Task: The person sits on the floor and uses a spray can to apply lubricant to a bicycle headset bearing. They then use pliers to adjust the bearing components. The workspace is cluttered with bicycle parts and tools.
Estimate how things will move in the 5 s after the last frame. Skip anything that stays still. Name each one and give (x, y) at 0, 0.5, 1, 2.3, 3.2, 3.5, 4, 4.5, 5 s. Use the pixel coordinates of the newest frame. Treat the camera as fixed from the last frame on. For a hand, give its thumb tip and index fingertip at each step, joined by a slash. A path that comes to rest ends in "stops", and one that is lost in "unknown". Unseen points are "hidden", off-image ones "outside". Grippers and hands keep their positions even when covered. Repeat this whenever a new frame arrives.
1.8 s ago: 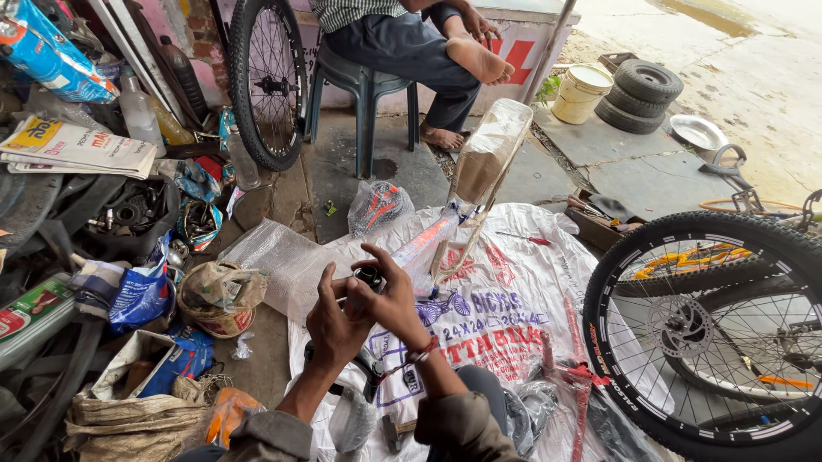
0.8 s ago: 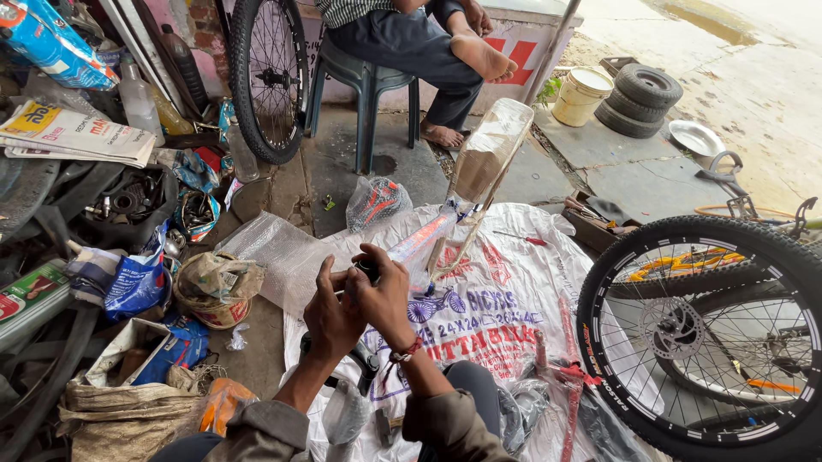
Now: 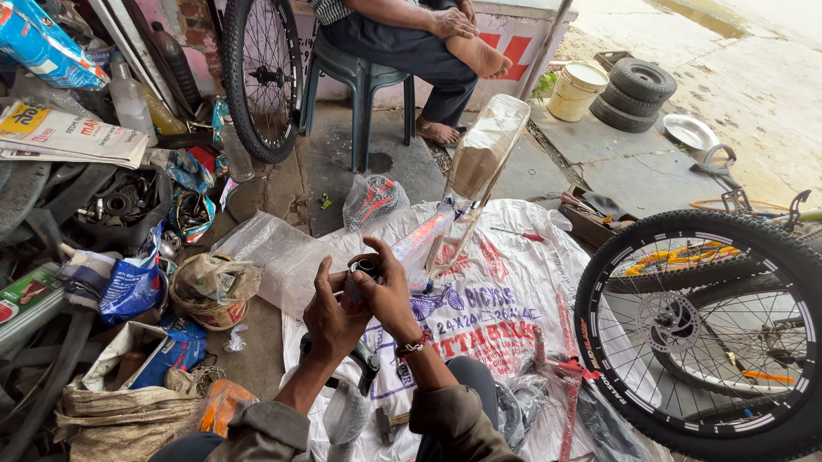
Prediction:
left hand: (373, 295)/(326, 258) (378, 298)/(327, 256) (375, 290)/(323, 255) outside/(194, 422) outside outside outside (153, 421)/(117, 415) (369, 327)/(347, 293)
right hand: (356, 275)/(364, 240) (363, 274)/(366, 231) (364, 271)/(372, 244) (392, 267)/(398, 241) (408, 225)/(395, 214) (407, 232)/(395, 221) (414, 233)/(399, 221) (391, 275)/(393, 250) (563, 395)/(584, 374)

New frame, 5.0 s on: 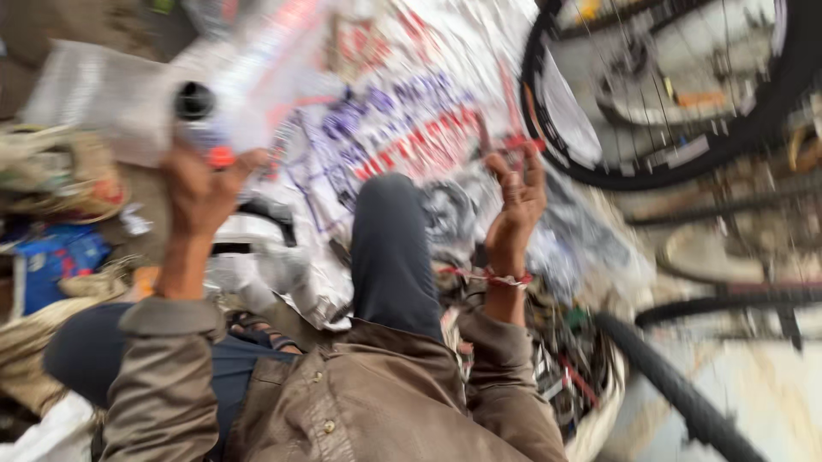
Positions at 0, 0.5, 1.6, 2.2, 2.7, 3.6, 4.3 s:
dirty dark rag: hidden (430, 284) (444, 174) (396, 160) (353, 181) (369, 210) (335, 224)
left hand: (264, 159)/(218, 122) (224, 165)/(203, 140) (260, 149)/(207, 107) (246, 145)/(171, 93) (353, 212)/(358, 183) (380, 203)/(378, 173) (328, 228)/(337, 223)
right hand: (509, 172)/(530, 143) (445, 292)/(460, 270) (448, 187)/(444, 186) (400, 187)/(399, 176) (343, 202)/(347, 192) (376, 198)/(367, 198) (346, 269)/(344, 211)

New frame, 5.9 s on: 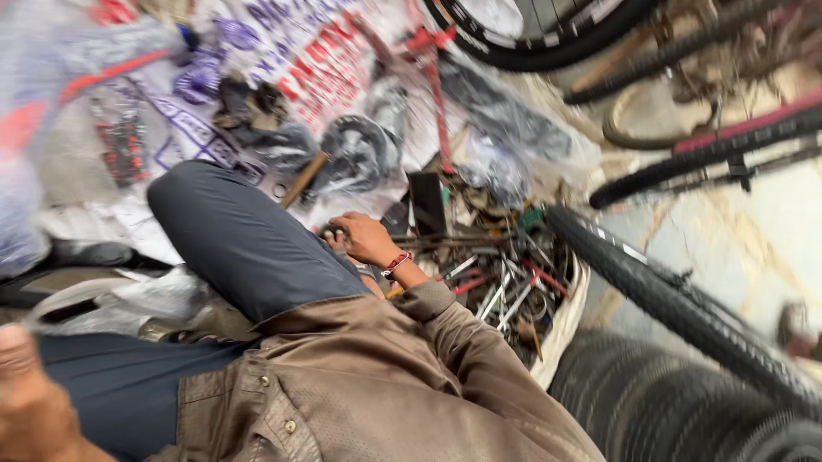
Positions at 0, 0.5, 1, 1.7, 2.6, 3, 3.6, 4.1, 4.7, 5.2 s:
red-handled adjustable pliers: hidden (455, 290) hidden hidden (425, 215) (346, 173) (294, 180) (286, 181) (268, 173) (313, 240)
right hand: (346, 239)/(333, 222) (405, 295)/(411, 283) (467, 262)/(487, 266) (410, 240)/(421, 235) (439, 222)/(431, 209) (384, 188)/(363, 186) (337, 191)/(323, 189) (312, 205)/(297, 187) (299, 202)/(282, 181) (308, 202)/(270, 183)

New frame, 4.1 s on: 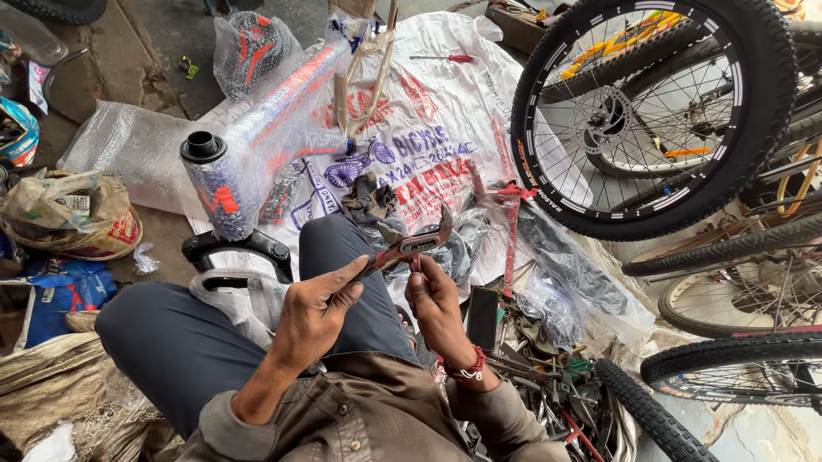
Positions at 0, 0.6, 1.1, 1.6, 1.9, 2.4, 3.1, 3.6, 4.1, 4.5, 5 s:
red-handled adjustable pliers: (406, 249) (395, 240) (403, 300) (398, 222) (309, 113) (279, 110) (273, 109) (276, 106) (296, 124) (271, 104) (274, 104)
black headset bearing ring: (203, 146) (203, 146) (203, 146) (203, 146) (203, 146) (198, 135) (200, 134) (210, 131) (206, 137) (204, 133) (212, 133)
left hand: (362, 288)/(364, 257) (356, 285)/(355, 255) (335, 262)/(328, 247) (266, 149)/(201, 119) (260, 135)/(213, 120) (262, 133)/(216, 119) (262, 134)/(219, 118) (261, 137)/(217, 117) (264, 137)/(213, 118) (265, 134)/(219, 122) (266, 137)/(223, 122)
right hand: (411, 274)/(402, 260) (402, 269)/(393, 253) (408, 272)/(384, 251) (393, 256)/(379, 224) (353, 149)/(327, 107) (318, 118)/(276, 88) (317, 108)/(272, 76) (316, 110)/(285, 83) (352, 138)/(336, 111) (311, 103)/(282, 84) (313, 107)/(291, 86)

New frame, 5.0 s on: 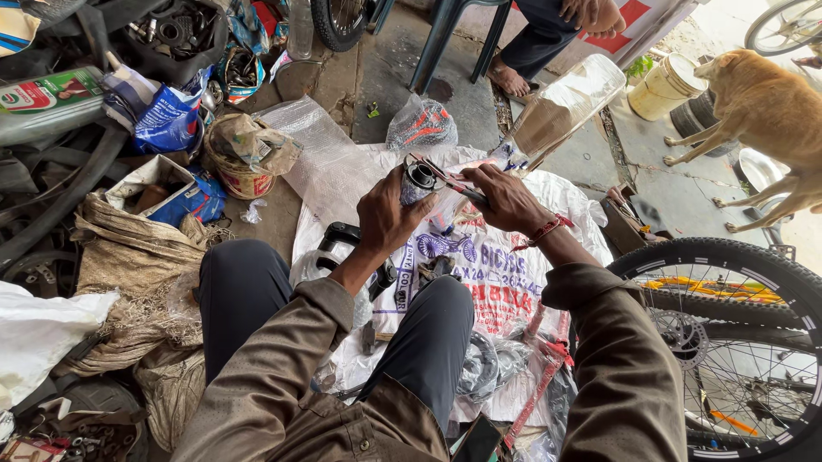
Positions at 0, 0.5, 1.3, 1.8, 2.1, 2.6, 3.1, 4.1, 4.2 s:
red-handled adjustable pliers: (448, 178) (453, 201) (451, 198) (449, 187) (449, 194) (449, 192) (448, 187) (451, 203) (449, 195)
right hand: (470, 196)/(465, 174) (483, 235)/(483, 212) (480, 222)/(478, 205) (472, 205)/(465, 185) (474, 217)/(468, 190) (477, 216)/(469, 192) (472, 205)/(463, 181) (482, 235)/(476, 204) (475, 227)/(470, 195)

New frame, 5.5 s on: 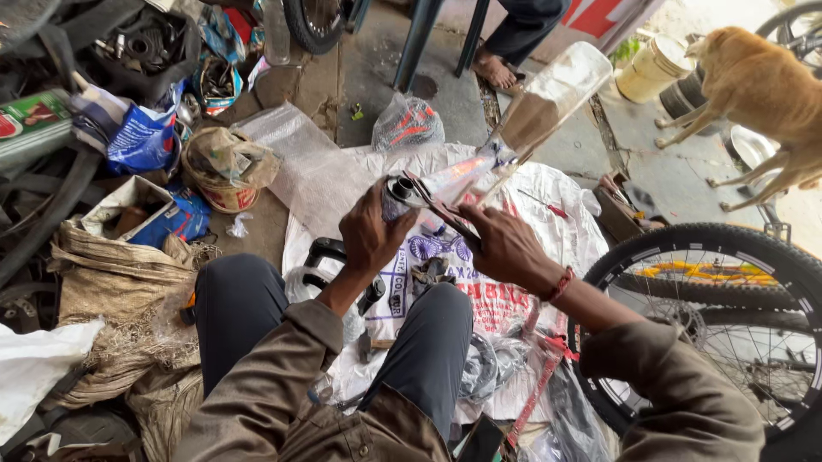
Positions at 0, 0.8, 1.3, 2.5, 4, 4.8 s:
red-handled adjustable pliers: (439, 209) (439, 200) (437, 198) (436, 194) (416, 202) (437, 194)
black headset bearing ring: (401, 189) (399, 186) (398, 185) (400, 184) (370, 191) (395, 186)
left hand: (416, 209)/(383, 176) (415, 207)/(385, 176) (416, 205)/(386, 174) (416, 206)/(386, 176) (407, 203)/(378, 175) (406, 216)/(367, 166)
right hand: (469, 236)/(462, 207) (466, 219)/(453, 191) (474, 223)/(453, 195) (460, 209)/(448, 179) (472, 238)/(463, 213) (480, 213)/(465, 191)

